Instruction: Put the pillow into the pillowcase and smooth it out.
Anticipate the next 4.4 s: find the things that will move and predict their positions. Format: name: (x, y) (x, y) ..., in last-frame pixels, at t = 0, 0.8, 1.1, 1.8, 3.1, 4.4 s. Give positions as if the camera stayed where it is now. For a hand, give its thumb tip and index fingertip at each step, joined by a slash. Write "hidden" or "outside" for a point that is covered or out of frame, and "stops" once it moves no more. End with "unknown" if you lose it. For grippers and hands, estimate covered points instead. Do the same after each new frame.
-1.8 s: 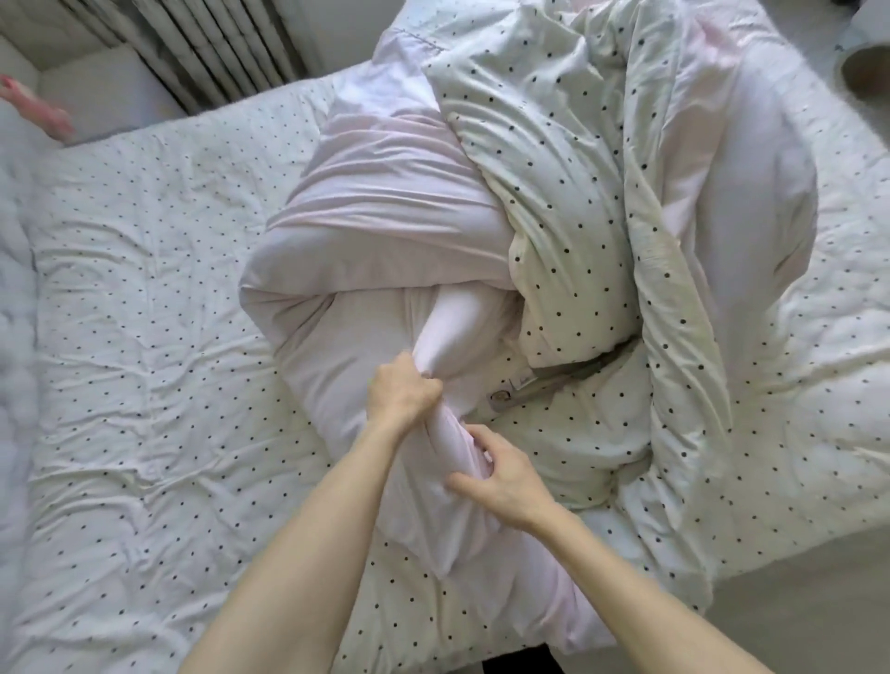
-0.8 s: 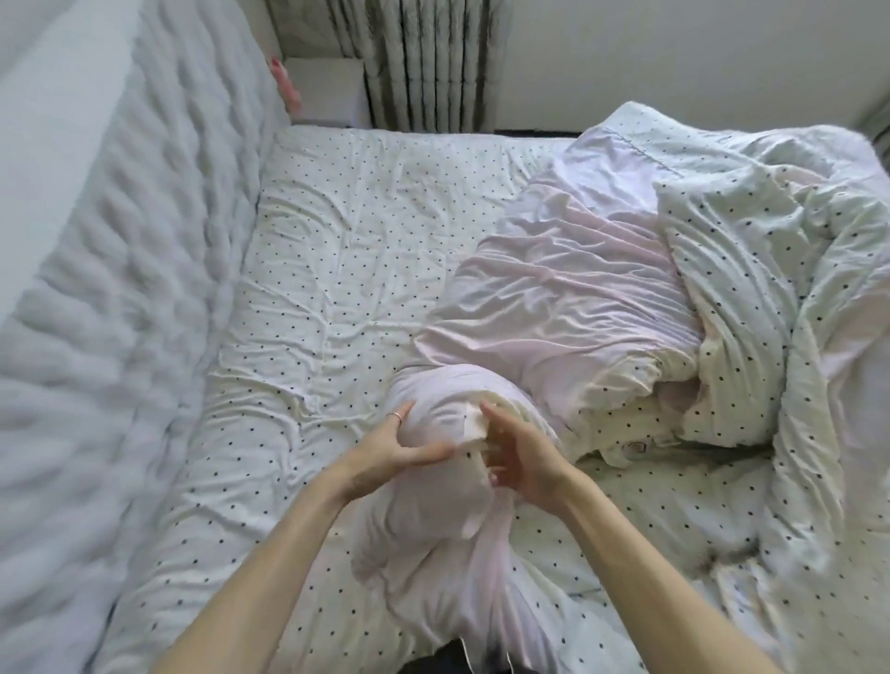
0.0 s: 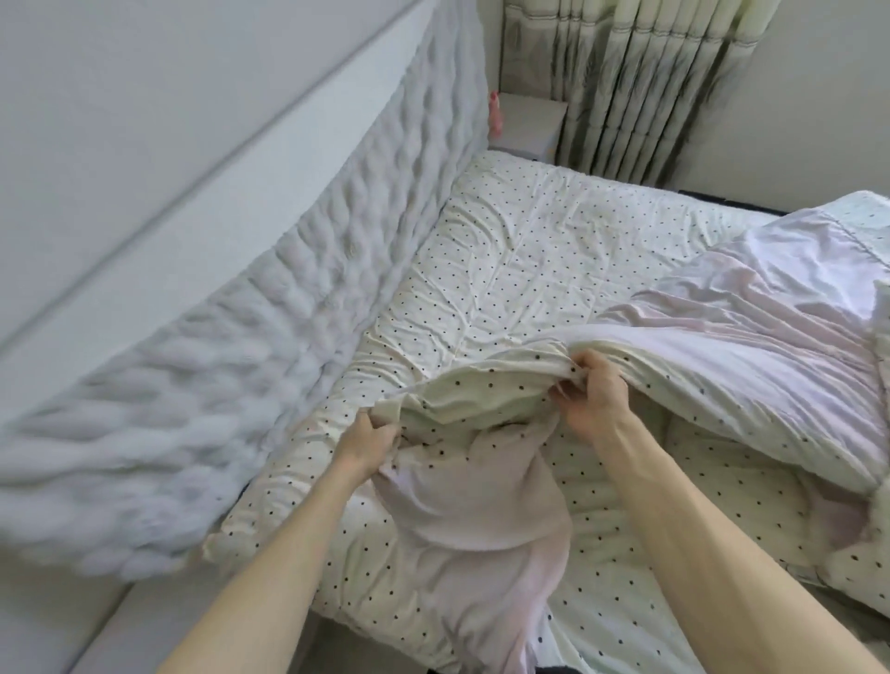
polka-dot and pale pink quilt: (681, 396) (583, 436) (497, 460) (357, 476) (452, 464) (831, 553)
left hand: (399, 423)/(384, 419) (392, 440)/(376, 480) (332, 470)/(338, 485) (186, 473)/(209, 454) (383, 484)/(400, 468) outside/(852, 639)
right hand: (561, 363)/(569, 361) (370, 481)/(373, 497) (308, 531)/(308, 527) (345, 360)/(349, 378) (393, 520)/(412, 484) outside

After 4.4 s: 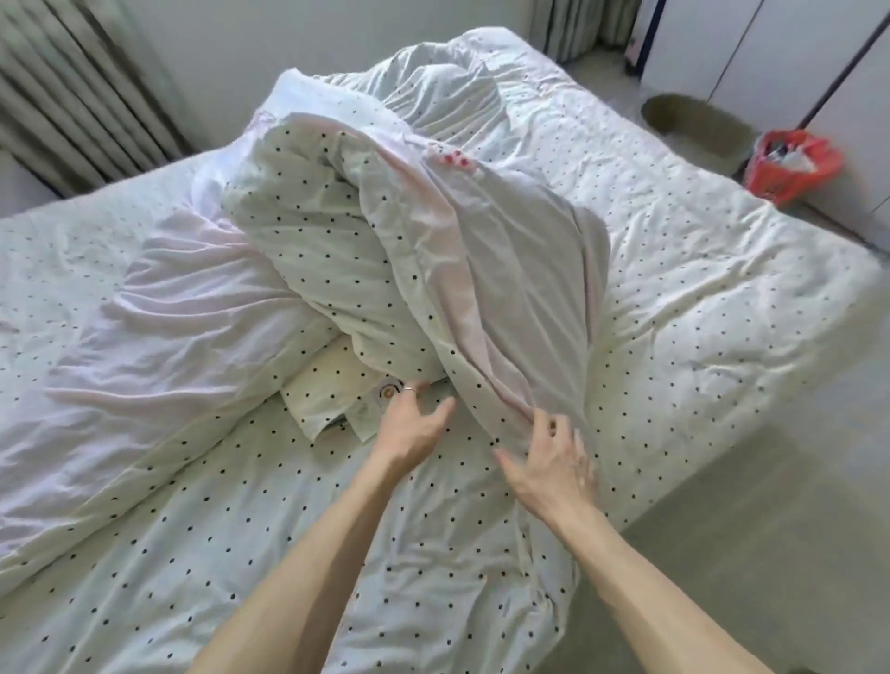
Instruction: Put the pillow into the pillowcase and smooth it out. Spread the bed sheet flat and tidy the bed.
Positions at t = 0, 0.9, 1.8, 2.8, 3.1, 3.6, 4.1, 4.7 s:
polka-dot and pale pink quilt: (362, 341) (482, 266) (615, 216) (818, 167) (762, 228) (746, 236) (613, 284) (380, 466)
left hand: (454, 399)/(427, 382) (498, 240)/(484, 241) (748, 237)/(745, 214) outside (875, 238)/(865, 223) (829, 290)/(830, 262) (665, 428)/(614, 404) outside/(379, 650)
right hand: (493, 445)/(533, 414) (758, 420)/(745, 422) (838, 273)/(819, 298) outside outside outside (746, 419)/(722, 361) (503, 598)/(446, 559)

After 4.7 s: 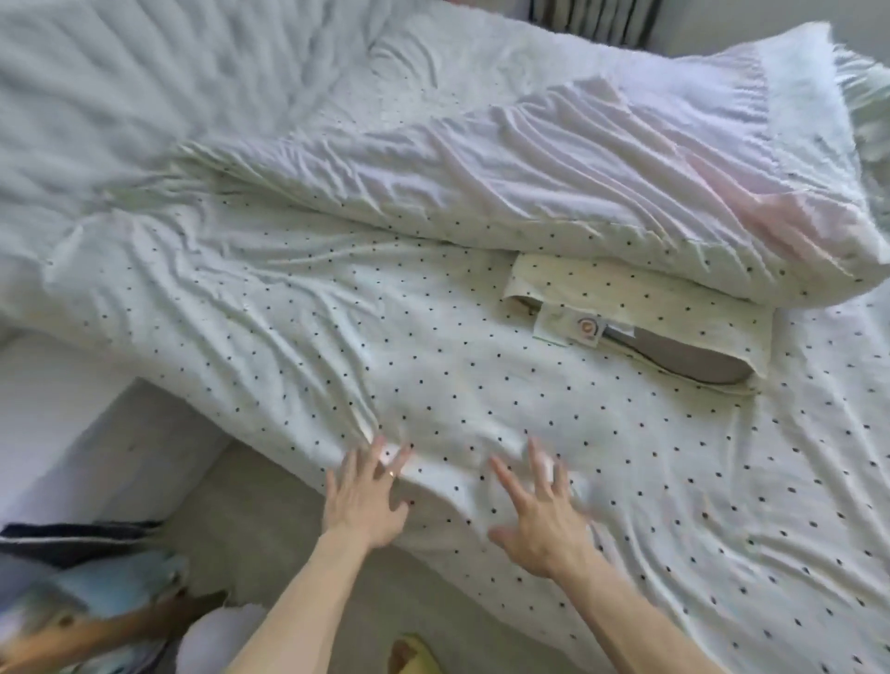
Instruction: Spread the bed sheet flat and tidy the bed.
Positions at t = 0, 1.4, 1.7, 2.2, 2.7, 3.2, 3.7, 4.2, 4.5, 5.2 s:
polka-dot and pale pink quilt: (528, 354) (267, 240) (213, 232) (196, 232) (291, 247) (400, 287) (692, 398) (882, 423) outside outside
left hand: (400, 501)/(402, 442) (73, 290)/(47, 300) (7, 292)/(16, 309) (104, 282)/(112, 250) (144, 285)/(152, 262) (323, 353)/(342, 327) (593, 472)/(616, 455) (657, 501)/(667, 498) outside outside
right hand: (497, 530)/(494, 458) (181, 364)/(205, 369) (112, 297)/(123, 271) (132, 314)/(151, 274) (224, 358)/(273, 315) (381, 418)/(437, 395) (556, 515)/(596, 483) outside outside outside

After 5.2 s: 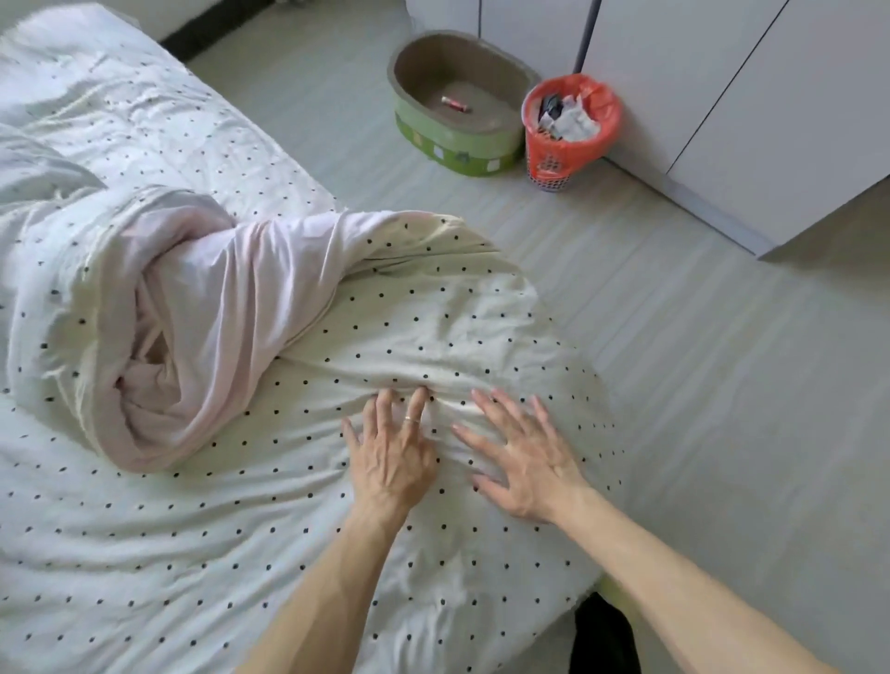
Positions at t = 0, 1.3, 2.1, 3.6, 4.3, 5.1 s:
polka-dot and pale pink quilt: (271, 431) (54, 461) (96, 228) outside outside outside
left hand: (422, 442)/(419, 390) (210, 366)/(208, 435) (273, 170)/(252, 196) outside outside (92, 8)/(59, 24)
right hand: (469, 477)/(458, 417) (302, 267)/(249, 278) (312, 118)/(320, 131) outside outside outside

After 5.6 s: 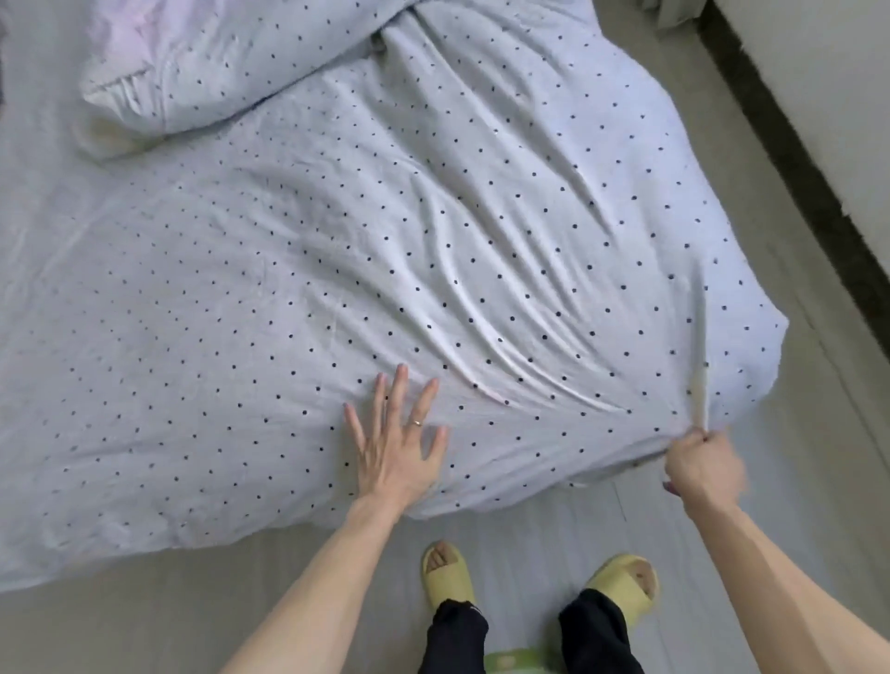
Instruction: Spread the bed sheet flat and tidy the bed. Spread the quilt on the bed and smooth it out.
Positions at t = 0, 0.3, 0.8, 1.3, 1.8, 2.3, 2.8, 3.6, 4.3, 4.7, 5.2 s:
polka-dot and pale pink quilt: (348, 278) (305, 284) (279, 283) (436, 206) (549, 141) (454, 157) (418, 68) (437, 9) (399, 17) outside outside
left hand: (439, 432)/(429, 381) (326, 440)/(304, 396) (399, 429)/(418, 382) (595, 336)/(594, 313) (719, 248)/(696, 217) (632, 214)/(607, 203) (588, 80)/(562, 82) (565, 30)/(532, 31) (556, 6)/(539, 38) outside outside/(309, 54)
right hand: (695, 427)/(689, 449) (416, 421)/(440, 385) (621, 438)/(653, 370) (766, 370)/(809, 360) (861, 306)/(865, 339) (750, 234)/(741, 251) (658, 29)/(654, 45) outside outside outside outside

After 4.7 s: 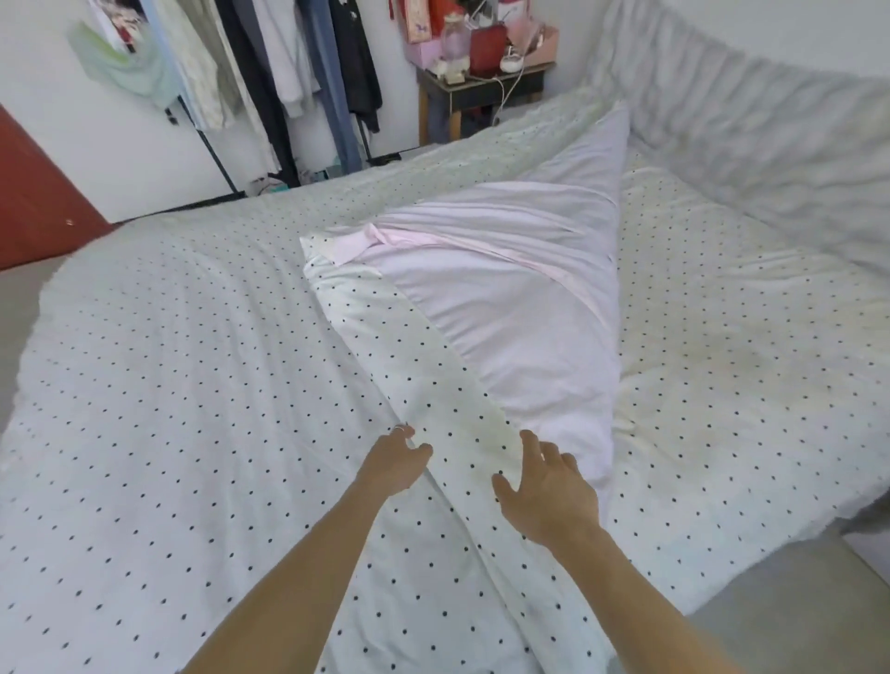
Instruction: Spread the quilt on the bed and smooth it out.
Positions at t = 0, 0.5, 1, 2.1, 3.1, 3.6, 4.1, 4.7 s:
polka-dot and pale pink quilt: (320, 375) (357, 319) (483, 275) outside outside outside outside outside
left hand: (427, 447)/(412, 432) (408, 353)/(381, 372) (516, 271)/(515, 279) outside outside outside outside outside
right hand: (496, 470)/(523, 429) (460, 400)/(475, 390) (642, 356)/(675, 364) outside outside outside outside outside

